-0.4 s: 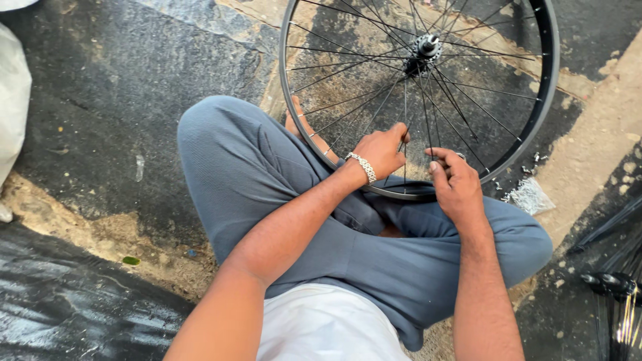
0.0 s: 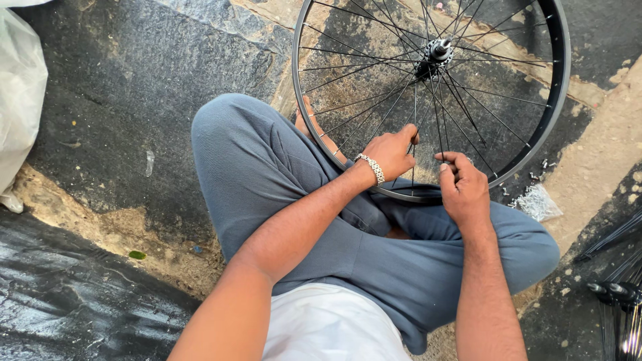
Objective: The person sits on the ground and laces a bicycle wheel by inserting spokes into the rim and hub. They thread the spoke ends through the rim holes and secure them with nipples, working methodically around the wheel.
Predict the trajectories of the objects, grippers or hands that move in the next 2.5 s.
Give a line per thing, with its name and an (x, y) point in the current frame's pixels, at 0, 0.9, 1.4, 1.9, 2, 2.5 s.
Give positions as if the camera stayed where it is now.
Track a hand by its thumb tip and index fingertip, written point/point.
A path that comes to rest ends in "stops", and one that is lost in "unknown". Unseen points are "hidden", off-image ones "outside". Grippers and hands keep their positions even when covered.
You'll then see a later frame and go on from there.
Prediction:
left hand: (409, 156)/(412, 140) (409, 157)/(412, 140) (412, 155)/(410, 143) (409, 156)/(414, 134) (409, 157)/(414, 134) (409, 109)/(391, 98)
right hand: (445, 166)/(441, 156) (449, 163)/(442, 153) (422, 136)/(418, 133) (424, 128)/(414, 132) (423, 129)/(414, 134) (426, 133)/(418, 139)

